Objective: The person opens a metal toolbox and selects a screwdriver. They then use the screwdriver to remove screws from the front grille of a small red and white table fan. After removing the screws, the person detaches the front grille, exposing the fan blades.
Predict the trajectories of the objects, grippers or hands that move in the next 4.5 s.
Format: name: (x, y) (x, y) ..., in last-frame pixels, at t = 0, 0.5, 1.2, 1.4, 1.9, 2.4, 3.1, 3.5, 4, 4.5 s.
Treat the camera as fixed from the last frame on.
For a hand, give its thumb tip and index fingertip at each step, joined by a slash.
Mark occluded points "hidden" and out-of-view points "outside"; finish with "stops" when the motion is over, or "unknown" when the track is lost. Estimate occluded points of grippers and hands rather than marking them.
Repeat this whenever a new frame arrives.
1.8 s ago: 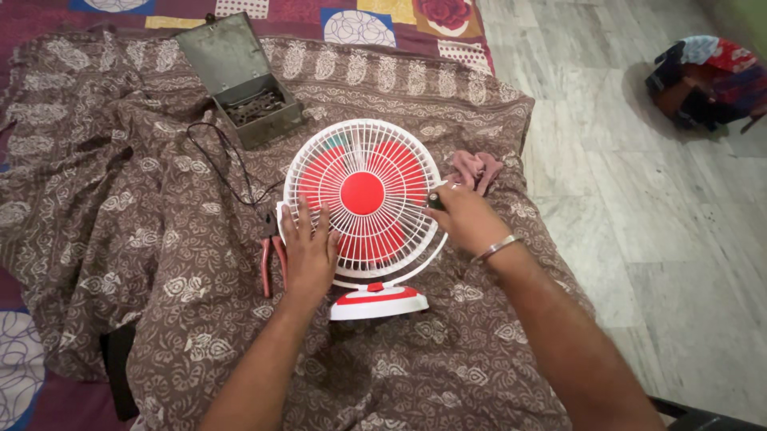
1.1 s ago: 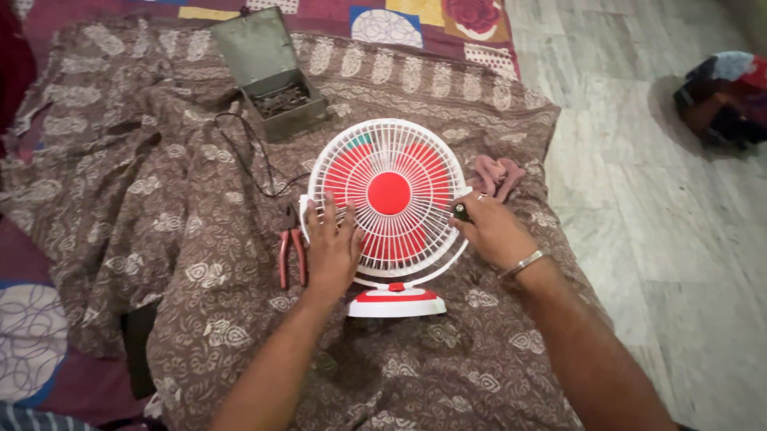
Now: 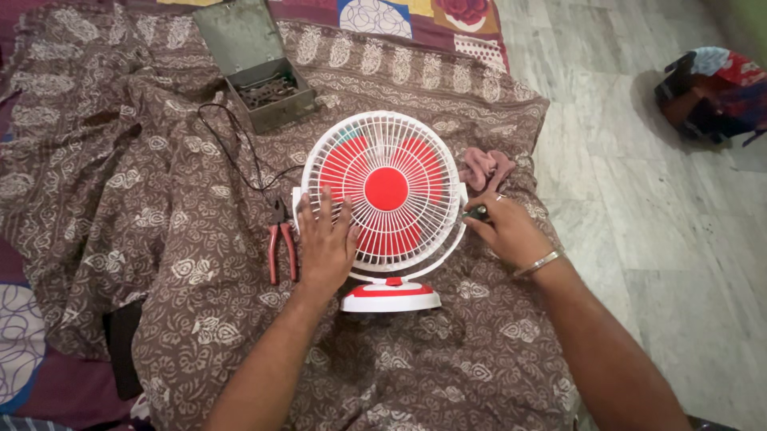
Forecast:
green-handled screwdriver: (476, 212) (474, 218) (492, 247) (494, 257) (492, 252) (490, 243) (486, 217) (503, 232) (498, 237) (504, 225)
left hand: (356, 227)/(348, 196) (354, 227)/(346, 198) (354, 228)/(345, 197) (360, 231)/(346, 196) (372, 254)/(340, 196) stops
right hand: (465, 221)/(470, 206) (464, 225)/(470, 210) (494, 259)/(499, 241) (491, 268)/(496, 245) (489, 265)/(494, 244) (489, 255)/(493, 234) (485, 226)/(483, 210) (507, 245)/(508, 225) (503, 252)/(506, 235) (514, 238)/(513, 222)

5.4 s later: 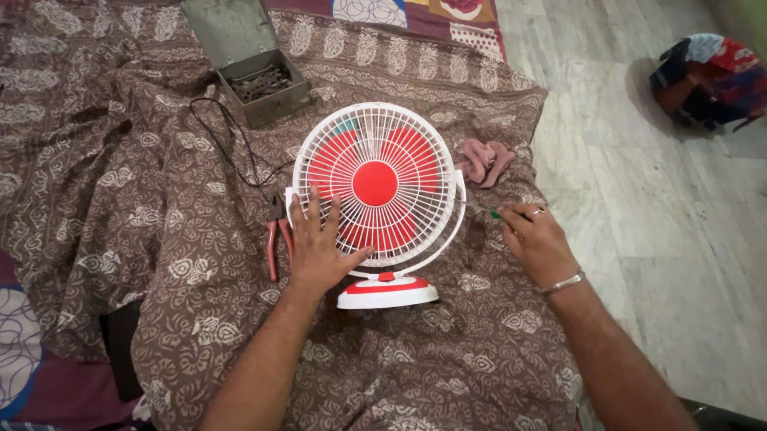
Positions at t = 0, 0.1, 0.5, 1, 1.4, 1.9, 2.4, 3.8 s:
green-handled screwdriver: (495, 213) (493, 212) (467, 212) (468, 203) (469, 196) (470, 188) (488, 197) (504, 213)
right hand: (506, 228)/(500, 211) (501, 224)/(494, 208) (480, 216)/(477, 209) (464, 200)/(462, 194) (470, 191)/(462, 179) (483, 207)/(484, 205) (491, 222)/(485, 209) (511, 221)/(506, 209)

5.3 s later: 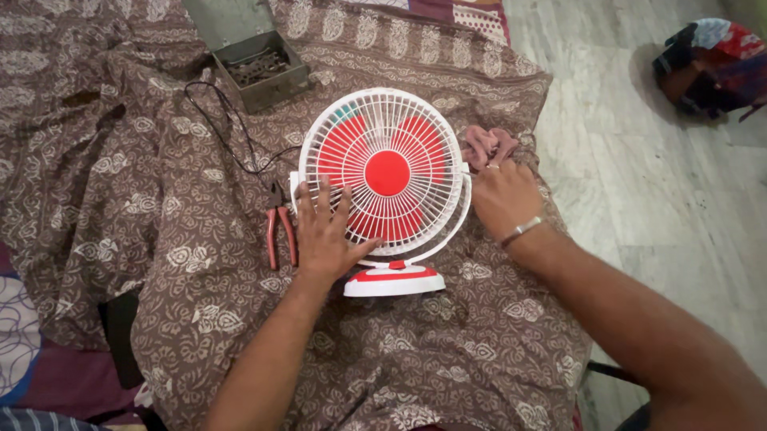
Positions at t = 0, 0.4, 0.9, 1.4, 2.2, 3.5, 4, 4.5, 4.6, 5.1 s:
green-handled screwdriver: (472, 175) (485, 177) (502, 180) (489, 226) hidden (486, 224) (482, 222) (481, 220) (481, 222) (465, 214)
right hand: (484, 191)/(486, 186) (471, 171)/(469, 163) (508, 188)/(506, 177) (496, 238)/(497, 227) (473, 220)/(476, 222) (498, 238)/(496, 221) (492, 237)/(493, 217) (494, 235)/(493, 215) (493, 236)/(492, 216) (481, 228)/(481, 224)

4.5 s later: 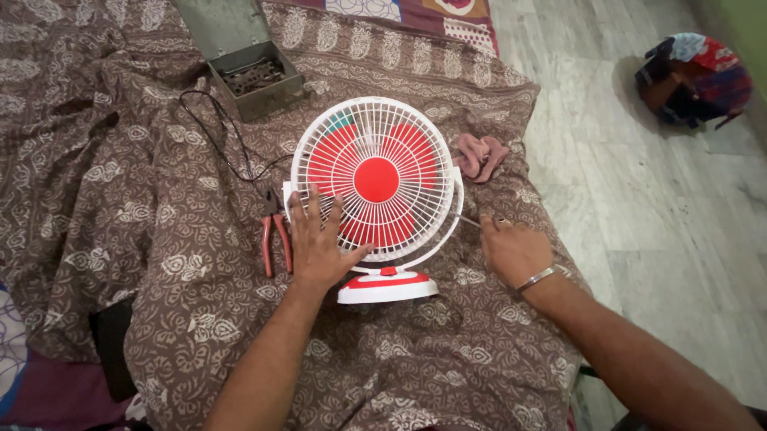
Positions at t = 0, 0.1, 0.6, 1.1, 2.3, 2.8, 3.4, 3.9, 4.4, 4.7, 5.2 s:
green-handled screwdriver: (475, 223) (474, 224) (459, 216) (469, 218) (482, 202) (475, 150) (465, 127) (483, 127) (455, 72) (442, 71) (442, 70)
white front fan grille with red center: (376, 180) (376, 180) (377, 180) (378, 182) (375, 175) (379, 177) (375, 172) (385, 176) (392, 179) stops
left hand: (371, 249)/(339, 195) (371, 250)/(339, 196) (372, 251)/(341, 196) (372, 251)/(341, 197) (376, 257)/(345, 197) (378, 257)/(348, 198) (377, 256)/(347, 198) (381, 266)/(343, 199) stops
right hand: (487, 237)/(486, 218) (486, 238)/(485, 219) (475, 230)/(474, 226) (484, 226)/(484, 222) (484, 211)/(484, 202) (479, 157)/(476, 145) (465, 131)/(467, 125) (485, 132)/(485, 127) (450, 87)/(443, 84) (439, 82)/(434, 80) (440, 83)/(441, 83)

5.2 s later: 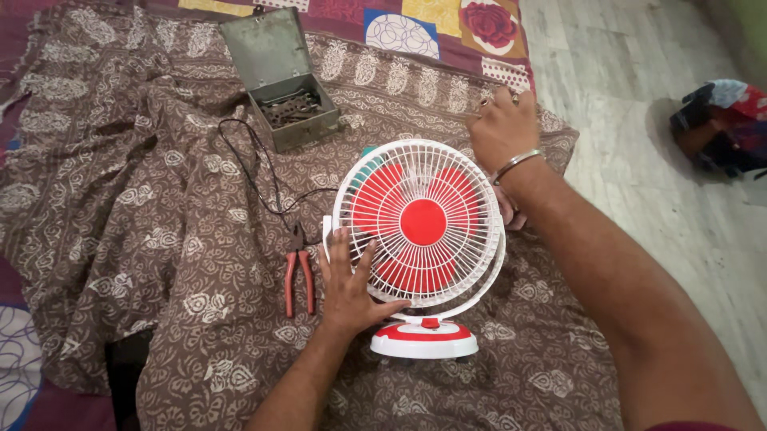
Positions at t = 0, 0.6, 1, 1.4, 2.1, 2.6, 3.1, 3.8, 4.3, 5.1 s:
green-handled screwdriver: (482, 116) hidden hidden hidden (498, 150) (500, 161) (532, 138) (519, 256) (529, 228) (610, 255)
white front fan grille with red center: (423, 223) (422, 222) (421, 221) (415, 216) (412, 223) (411, 219) (425, 229) (429, 231) (429, 225) (477, 190)
left hand: (406, 306)/(372, 240) (407, 304)/(373, 240) (406, 303)/(373, 240) (403, 301)/(370, 238) (399, 300)/(385, 251) (398, 301)/(388, 250) (403, 304)/(397, 260) (390, 273)/(360, 232) (398, 249)/(354, 215) (381, 276)/(339, 201)
right hand: (479, 128)/(479, 128) (495, 134)/(498, 139) (493, 134)/(496, 136) (480, 144)/(489, 139) (482, 153)/(487, 149) (486, 157)/(483, 175) (518, 139)/(526, 136) (513, 256)/(508, 251) (514, 240)/(508, 240) (637, 243)/(609, 247)

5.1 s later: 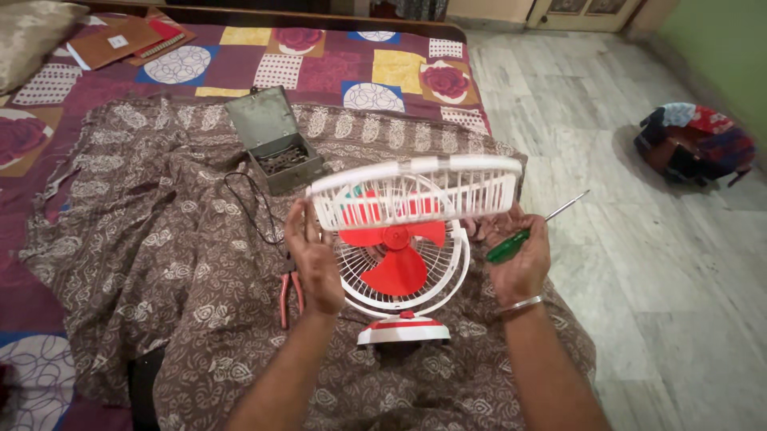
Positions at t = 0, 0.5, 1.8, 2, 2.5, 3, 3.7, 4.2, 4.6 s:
green-handled screwdriver: (527, 232) (520, 236) (498, 237) (483, 265) (478, 270) (471, 273) (462, 262) (437, 283) (443, 278)
white front fan grille with red center: (413, 194) (414, 243) (383, 136) stops
red and white table fan: (399, 259) (399, 259) (399, 259) (391, 254) (389, 254) (383, 255) stops
left hand: (320, 250)/(295, 207) (331, 247)/(318, 213) (336, 261)/(301, 243) (326, 262)/(317, 252) (325, 264)/(316, 251) (322, 265)/(314, 255) (320, 266)/(312, 258) stops
right hand: (546, 219)/(524, 225) (513, 221)/(492, 220) (473, 244)/(490, 243) (459, 265)/(471, 265) (460, 266)/(470, 266) (455, 269)/(464, 269) (465, 274)/(458, 259) (435, 290)/(442, 275) (444, 287)/(446, 278)

